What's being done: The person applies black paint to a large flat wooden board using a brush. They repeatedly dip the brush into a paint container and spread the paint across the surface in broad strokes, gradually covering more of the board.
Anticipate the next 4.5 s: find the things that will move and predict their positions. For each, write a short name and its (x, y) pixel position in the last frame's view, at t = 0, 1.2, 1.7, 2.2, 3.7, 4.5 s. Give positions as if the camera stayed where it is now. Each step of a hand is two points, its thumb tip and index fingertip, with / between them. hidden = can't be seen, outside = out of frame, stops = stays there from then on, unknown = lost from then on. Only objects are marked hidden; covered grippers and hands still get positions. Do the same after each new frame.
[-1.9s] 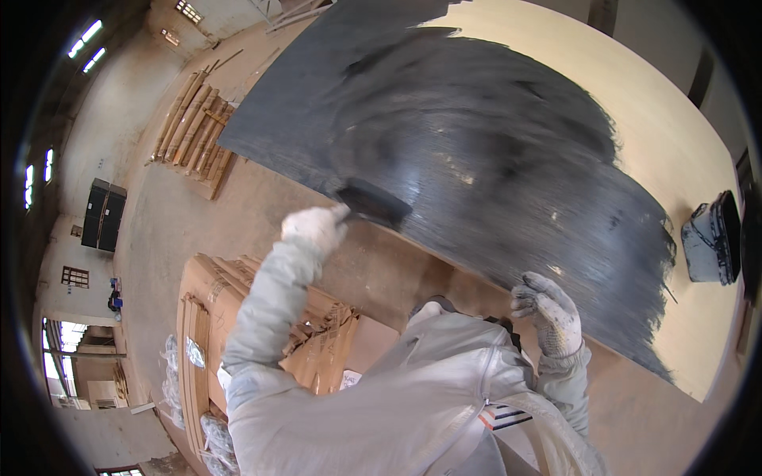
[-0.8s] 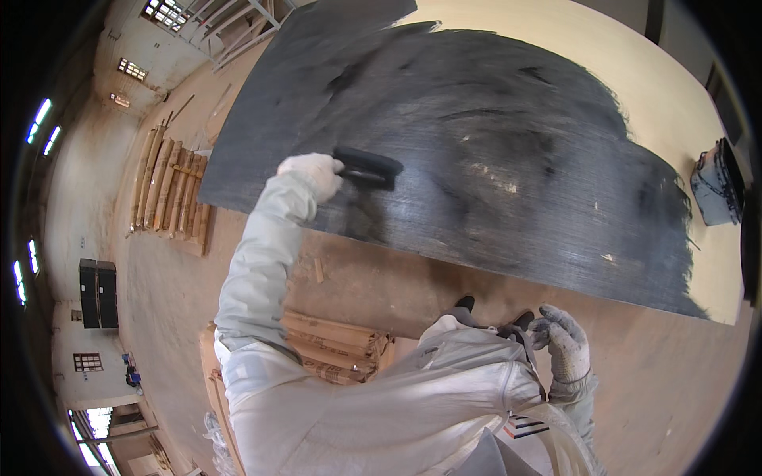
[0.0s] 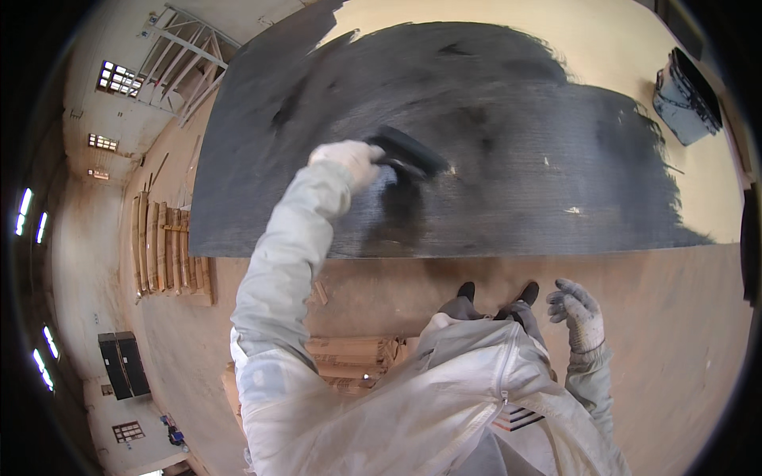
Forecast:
wide black scraper brush: (402, 151) (389, 149) (392, 246) (419, 184) (540, 205) (603, 103)
left hand: (376, 170)/(378, 153) (363, 161)/(357, 149) (365, 275)/(362, 256) (390, 201)/(384, 187) (522, 213)/(507, 204) (588, 97)/(578, 95)
right hand: (568, 298)/(559, 283) (577, 294)/(572, 286) (577, 290)/(573, 282) (584, 283)/(579, 277) (607, 297)/(602, 291) (620, 331)/(618, 324)

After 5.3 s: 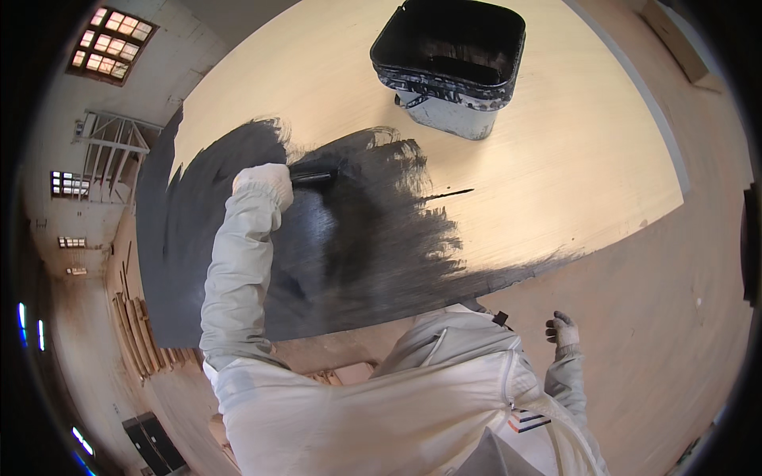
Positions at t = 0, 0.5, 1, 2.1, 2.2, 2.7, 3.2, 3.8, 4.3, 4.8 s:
wide black scraper brush: (310, 175) (382, 177) (503, 250) (644, 83) (630, 51) outside (499, 6) outside outside outside
square paint bucket: (449, 67) (449, 67) (449, 67) (450, 61) (451, 63) (483, 42) (516, 24) (547, 1) outside outside
left hand: (285, 189)/(280, 190) (355, 204)/(346, 205) (496, 288)/(482, 277) (426, 73)/(430, 85) (431, 76)/(432, 86) (468, 48)/(465, 54) (512, 28)/(511, 37) (551, 2)/(536, 11) outside outside/(557, 1)
right hand: (555, 319)/(555, 312) (582, 293)/(578, 285) (595, 293)/(586, 284) (649, 129)/(640, 127) (641, 112)/(636, 101) (558, 2)/outside (530, 3)/outside outside outside outside

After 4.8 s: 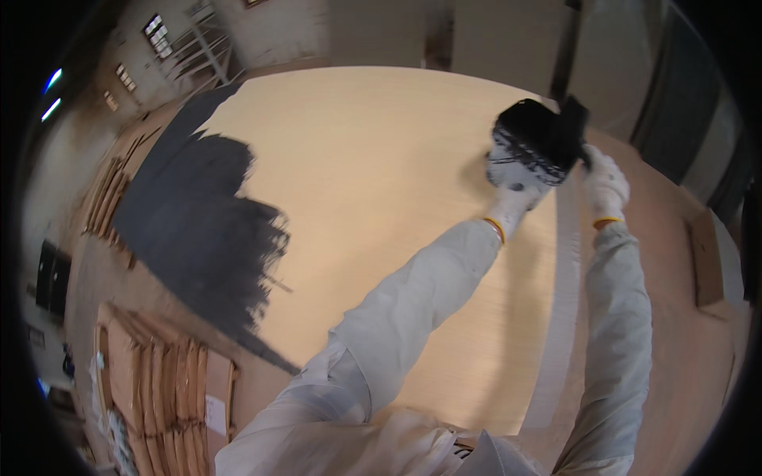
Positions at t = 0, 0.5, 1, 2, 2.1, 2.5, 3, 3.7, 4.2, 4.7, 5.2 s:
wide black scraper brush: (573, 129) (561, 198) (443, 220) (391, 193) (454, 212) (497, 293) (381, 210) (346, 240) (293, 243) (382, 257) (364, 291)
square paint bucket: (530, 145) (510, 156) stops
left hand: (540, 183)/(533, 178) (366, 304)/(373, 290) (185, 328)/(190, 322) (250, 387)/(252, 392) (248, 383)/(250, 387) (257, 384)/(259, 390) (252, 394)/(254, 399) (251, 377)/(253, 384) (259, 369)/(259, 374) (257, 385)/(257, 391) (256, 374)/(258, 379)
right hand: (587, 163)/(588, 146) (578, 246)/(586, 232) (434, 238)/(444, 235) (391, 204)/(400, 200) (449, 225)/(460, 222) (485, 321)/(503, 310) (383, 231)/(395, 220) (348, 268)/(360, 264) (291, 257)/(297, 268) (388, 292)/(397, 284) (374, 332)/(382, 308)

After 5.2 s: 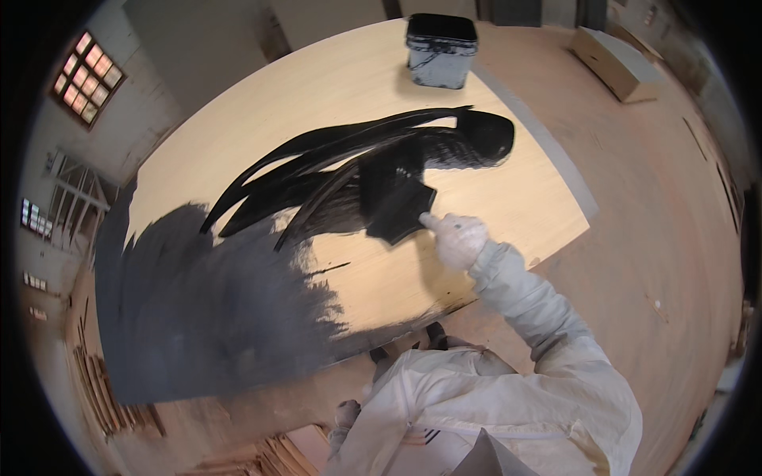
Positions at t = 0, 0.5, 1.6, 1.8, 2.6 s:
wide black scraper brush: (404, 213) (345, 256) (243, 206) (256, 139) (227, 181)
left hand: (353, 402)/(357, 404) (387, 424)/(390, 426) (363, 429)/(368, 429) (331, 418)/(335, 418) (327, 429)/(332, 428)
right hand: (439, 236)/(427, 216) (384, 243)/(369, 242) (260, 199)/(255, 192) (272, 148)/(274, 146) (248, 186)/(251, 184)

